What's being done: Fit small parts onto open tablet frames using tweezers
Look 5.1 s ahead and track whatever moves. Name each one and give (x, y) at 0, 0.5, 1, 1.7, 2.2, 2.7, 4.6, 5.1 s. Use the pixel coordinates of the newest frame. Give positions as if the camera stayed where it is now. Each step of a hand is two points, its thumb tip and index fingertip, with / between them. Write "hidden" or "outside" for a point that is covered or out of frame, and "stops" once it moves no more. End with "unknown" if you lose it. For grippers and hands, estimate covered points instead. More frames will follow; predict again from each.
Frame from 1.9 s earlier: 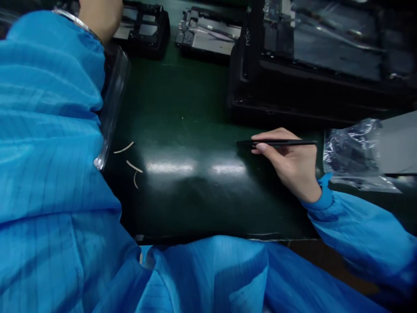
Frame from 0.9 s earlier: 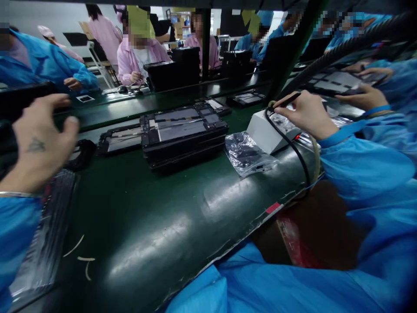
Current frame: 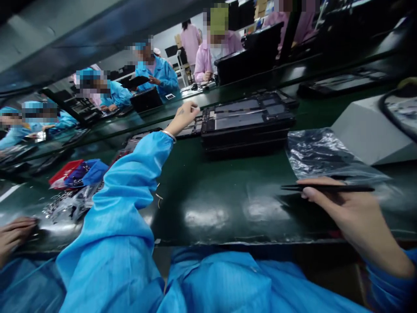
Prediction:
black tweezers: (328, 188) (412, 183) outside (408, 193) outside hidden (223, 178) (285, 185)
left hand: (195, 106)/(195, 106) (298, 192)/(316, 188) (317, 193)/(333, 182) (315, 192)/(330, 185) (315, 192)/(329, 184) unknown
right hand: (301, 187)/(296, 184) (371, 176)/(368, 174) (376, 183)/(368, 180) (368, 186)/(359, 178) (384, 187)/(374, 181) unknown

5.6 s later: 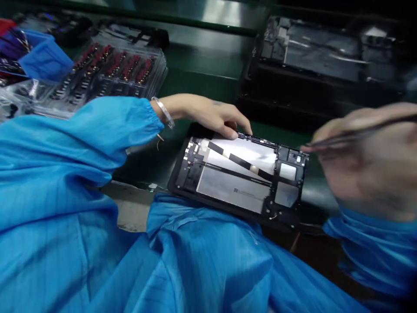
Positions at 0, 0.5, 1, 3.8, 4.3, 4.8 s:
black tweezers: (330, 143) (285, 122) (281, 123) hidden hidden (234, 141)
open tablet frame: (240, 176) (234, 175) (233, 175) (230, 181) stops
left hand: (235, 140)/(251, 140) (222, 140)/(231, 141) (223, 140)/(230, 143) (90, 73)/(95, 69) (103, 74)/(98, 73) (129, 52)/(151, 57)

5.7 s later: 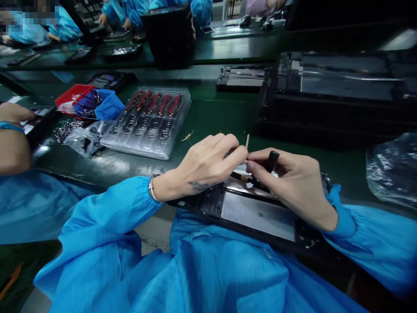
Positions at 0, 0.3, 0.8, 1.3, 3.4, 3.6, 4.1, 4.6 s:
black tweezers: (272, 162) (264, 169) (267, 158) (294, 134) (297, 161) (320, 155) (307, 157) (313, 172)
thin black flex cable: (246, 162) (243, 168) (250, 172) (261, 140) (249, 178) (273, 172) (269, 161) (269, 165)
beige adhesive backing strip: (248, 142) (248, 152) (190, 137) stops
left hand: (245, 158)/(235, 157) (234, 157)/(228, 162) (185, 132)/(193, 126) (267, 152)/(252, 163) (207, 203)/(208, 192) (268, 173)/(244, 171) (282, 142)/(263, 148) (242, 152)/(244, 150)
right hand: (247, 161)/(244, 165) (244, 166)/(239, 170) (245, 159)/(244, 161) (263, 140)/(257, 133) (267, 158)/(269, 167) (274, 150)/(275, 159) (269, 154)/(266, 156) (293, 169)/(290, 173)

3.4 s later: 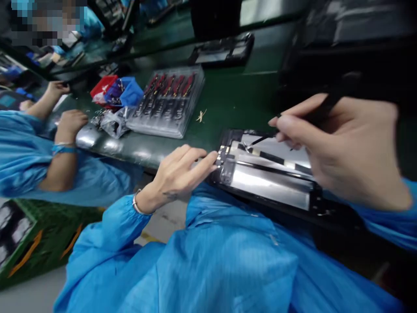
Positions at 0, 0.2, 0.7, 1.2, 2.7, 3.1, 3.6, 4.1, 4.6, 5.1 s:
black tweezers: (316, 113) (345, 100) (328, 105) (341, 135) (346, 143) (350, 143) (347, 145) (352, 139) (346, 145) (340, 147)
open tablet frame: (270, 172) (280, 174) (280, 174) (280, 174) (281, 171) stops
thin black flex cable: (261, 140) (286, 130) (280, 119) (286, 136) (298, 147) (299, 147) (297, 148) (300, 144) (300, 147) (301, 148)
left hand: (218, 168)/(219, 159) (281, 130)/(256, 134) (297, 90)/(278, 108) (255, 118)/(259, 118) (267, 145)/(276, 144) (264, 145)/(279, 141) (267, 144)/(278, 142) (264, 142)/(284, 138) (265, 144)/(284, 141) (265, 144)/(286, 140)
right hand: (281, 115)/(283, 125) (289, 104)/(290, 114) (281, 105)/(280, 114) (316, 134)/(311, 140) (322, 143)/(320, 152) (323, 144)/(327, 155) (322, 146)/(323, 156) (323, 142)/(327, 153) (320, 146)/(334, 157) (318, 148)/(328, 156)

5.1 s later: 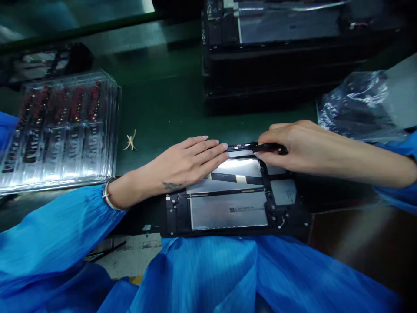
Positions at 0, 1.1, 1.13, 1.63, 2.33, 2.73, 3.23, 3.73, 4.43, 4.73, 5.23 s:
black tweezers: (270, 149) (287, 288) (274, 279) (253, 234) hidden outside (357, 168) (311, 199) (244, 246) (273, 141) (258, 146)
open tablet frame: (233, 191) (230, 188) (232, 188) (235, 216) hidden (321, 181) (266, 173) hidden (219, 190) (220, 198) (217, 202)
thin black flex cable: (242, 156) (256, 149) (256, 149) (256, 149) (256, 149) (256, 149) (256, 149) (256, 149) (256, 149) (256, 149) (234, 160)
left hand: (211, 166)/(228, 155) (232, 143)/(239, 142) (231, 140)/(235, 142) (232, 152)/(232, 152) unknown
right hand: (255, 155)/(264, 157) (359, 281)/(239, 251) (327, 284)/(226, 255) (240, 230)/(222, 207) unknown

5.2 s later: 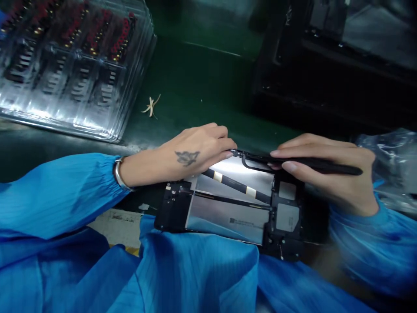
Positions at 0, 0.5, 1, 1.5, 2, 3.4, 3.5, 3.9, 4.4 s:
black tweezers: (306, 163) (300, 162) (298, 161) (347, 130) (307, 142) (316, 143) (315, 156) (301, 156) (301, 157)
thin black flex cable: (255, 167) (254, 167) (251, 166) (259, 163) (258, 161) (255, 165) (247, 164) stops
left hand: (233, 154)/(232, 153) (231, 153)/(232, 151) (218, 149)/(231, 149) (225, 158)/(239, 161) (230, 159)/(240, 161) (224, 154)/(230, 160) (220, 143)/(229, 151) (224, 158)/(232, 168) (225, 144)/(236, 154)
right hand: (275, 163)/(270, 152) (274, 161)/(271, 153) (278, 158)/(275, 153) (315, 134)/(311, 120) (269, 141)/(265, 145) (291, 136)/(278, 145) (273, 154)/(265, 159) (268, 152)/(263, 158) (268, 153)/(261, 152)

